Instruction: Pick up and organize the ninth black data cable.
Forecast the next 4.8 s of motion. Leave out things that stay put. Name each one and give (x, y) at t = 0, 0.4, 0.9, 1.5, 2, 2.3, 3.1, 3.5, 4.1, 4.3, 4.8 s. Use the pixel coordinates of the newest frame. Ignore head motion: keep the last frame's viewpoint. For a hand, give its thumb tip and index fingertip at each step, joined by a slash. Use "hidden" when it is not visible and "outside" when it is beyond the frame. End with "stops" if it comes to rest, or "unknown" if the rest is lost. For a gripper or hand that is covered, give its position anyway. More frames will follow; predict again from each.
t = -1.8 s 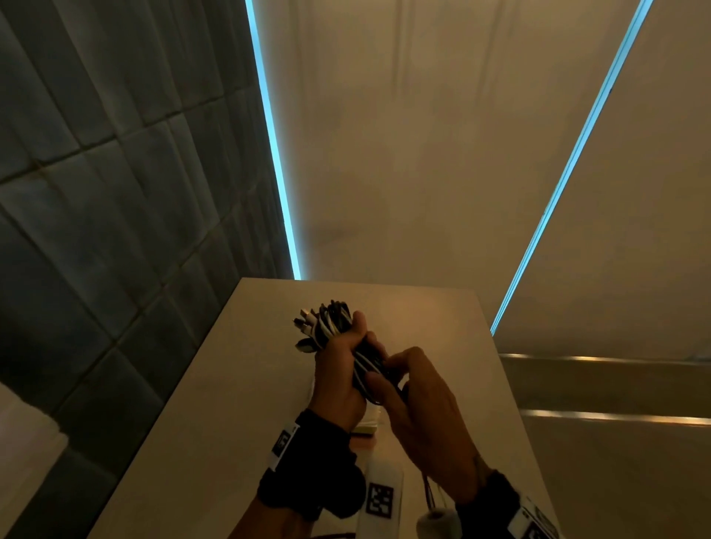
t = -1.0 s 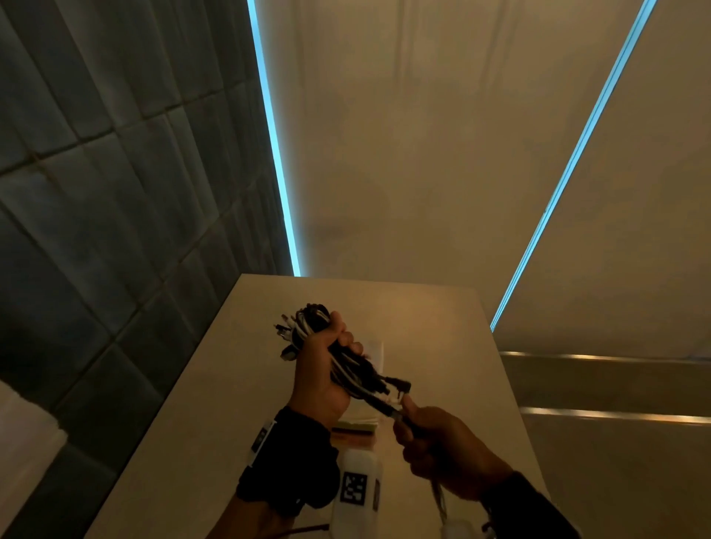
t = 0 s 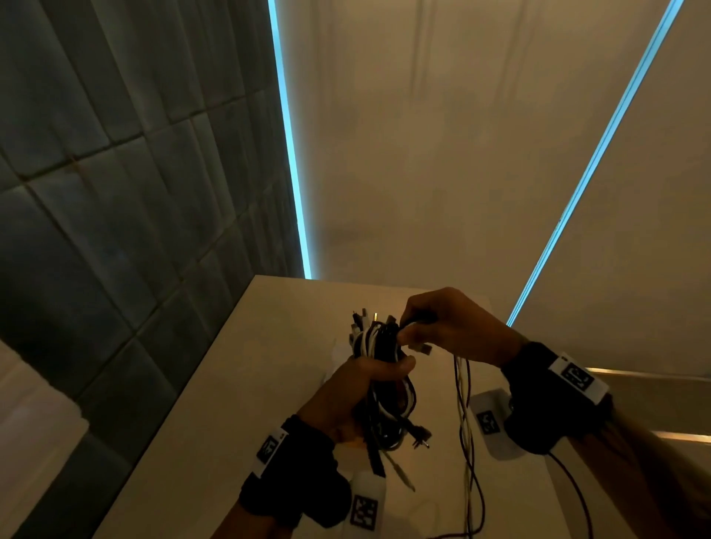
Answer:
bundle of black and white cables: (383, 383) (371, 381) (372, 371) (334, 341) (344, 348) (353, 356) (380, 385) (359, 388) (381, 372) (379, 365) (320, 335)
left hand: (416, 363)/(412, 371) (400, 361)/(409, 367) (389, 321)/(391, 341) (339, 308)/(341, 309) (357, 298)/(351, 316) (376, 311)/(369, 326) (410, 363)/(412, 364) (392, 374)/(391, 374) (392, 325)/(396, 349) (406, 325)/(408, 342) (316, 296)/(317, 316)
right hand: (395, 338)/(405, 337) (444, 327)/(469, 350) (404, 324)/(397, 334) (395, 382)/(394, 401) (432, 374)/(415, 413) (416, 371)/(407, 386) (401, 337)/(410, 334) (431, 337)/(437, 352) (409, 340)/(406, 357) (391, 367)/(391, 380) (406, 405)/(405, 424)

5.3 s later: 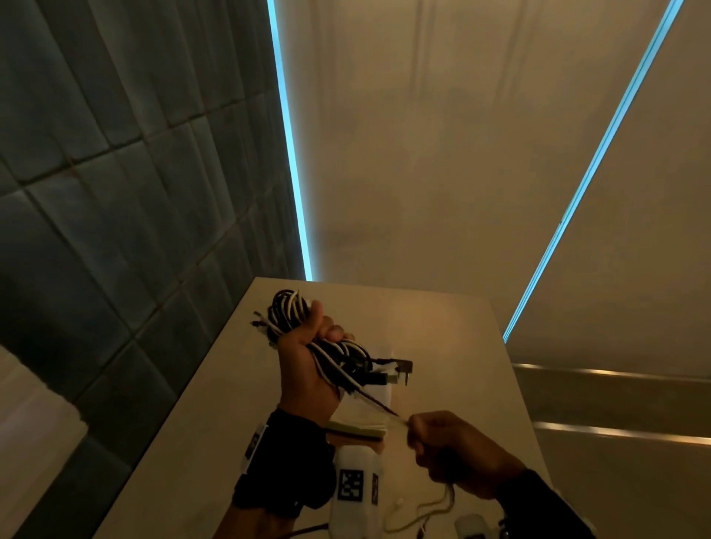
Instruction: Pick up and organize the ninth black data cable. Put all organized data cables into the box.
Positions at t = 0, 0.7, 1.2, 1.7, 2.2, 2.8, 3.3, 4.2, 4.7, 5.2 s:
bundle of black and white cables: (320, 345) (381, 387) (348, 379) (371, 372) (329, 350) (387, 387) (371, 382) (393, 403) (327, 431) (266, 465)
left hand: (320, 305)/(319, 328) (413, 368)/(414, 370) (369, 342)/(356, 357) (402, 338)/(407, 342) (334, 317)/(340, 331) (415, 374)/(423, 370) (399, 358)/(402, 361) (416, 418)/(417, 399) (343, 446)/(348, 438) (279, 485)/(283, 467)
right hand: (405, 423)/(413, 448) (408, 346)/(423, 361) (447, 334)/(444, 350) (382, 365)/(385, 379) (419, 404)/(405, 420) (410, 344)/(418, 349) (413, 356)/(416, 363) (370, 389)/(379, 348) (330, 420)/(337, 392) (347, 448)/(337, 447)

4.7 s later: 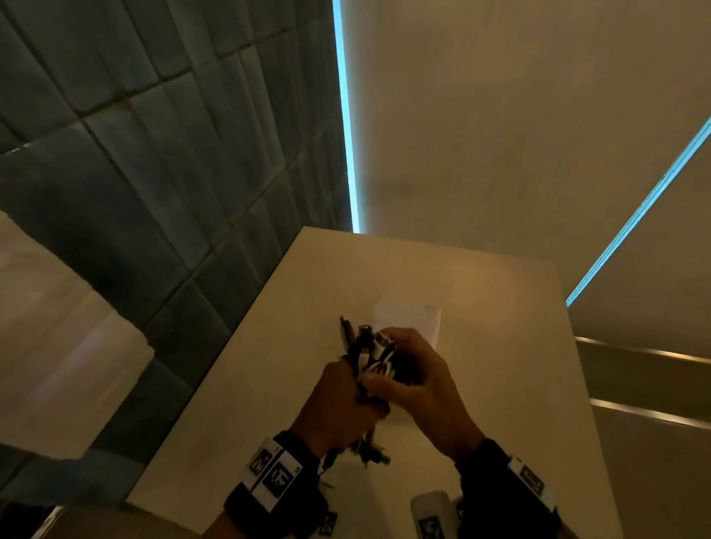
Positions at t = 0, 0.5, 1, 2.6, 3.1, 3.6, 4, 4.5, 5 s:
bundle of black and white cables: (368, 383) (308, 405) (318, 417) hidden hidden hidden (383, 426) (381, 413) (382, 410)
orange-brown box drawer: hidden (387, 393) (387, 394) (381, 405) (381, 405) (381, 405) (379, 413) stops
left hand: (383, 399)/(389, 393) (319, 424)/(324, 409) (326, 439)/(335, 414) unknown
right hand: (372, 374)/(381, 346) (386, 399)/(376, 397) (385, 407)/(381, 406) unknown

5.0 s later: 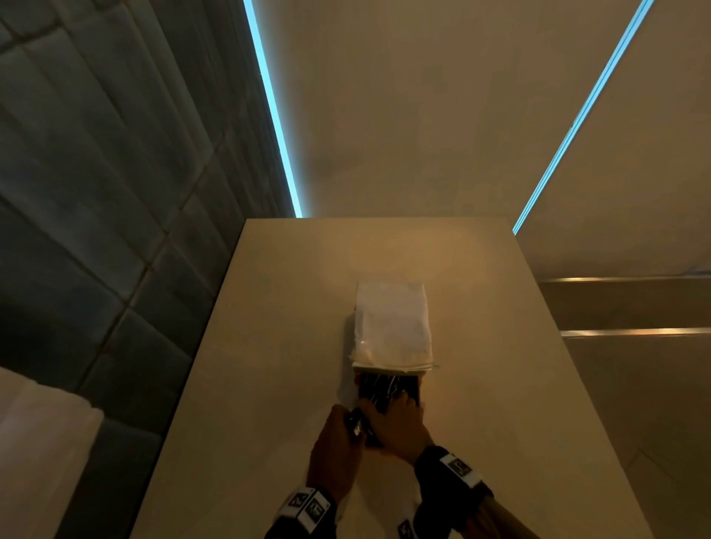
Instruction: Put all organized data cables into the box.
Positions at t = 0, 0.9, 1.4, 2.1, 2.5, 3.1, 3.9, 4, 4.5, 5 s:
bundle of black and white cables: (387, 402) (388, 408) (390, 410) (389, 406) (391, 407) (389, 407) (388, 405) (388, 404) (388, 405) (391, 383)
orange-brown box drawer: (388, 410) (389, 413) (391, 416) (390, 413) (392, 414) (390, 413) (390, 412) (390, 410) (390, 412) (392, 393)
left hand: (365, 424)/(357, 428) (373, 428)/(380, 408) (363, 429)/(365, 430) (392, 431)/(378, 424) (385, 426)/(367, 432) (386, 428)/(366, 435) (389, 431)/(370, 433) (388, 430)/(371, 432) (388, 431)/(374, 429) (383, 391)/(375, 384)
right hand: (359, 403)/(381, 400) (405, 421)/(397, 417) (409, 423)/(421, 425) (392, 425)/(409, 433) (411, 423)/(419, 428) (394, 428)/(412, 429) (403, 429)/(419, 433) (403, 427)/(418, 432) (405, 425)/(410, 426) (413, 395)/(413, 400)

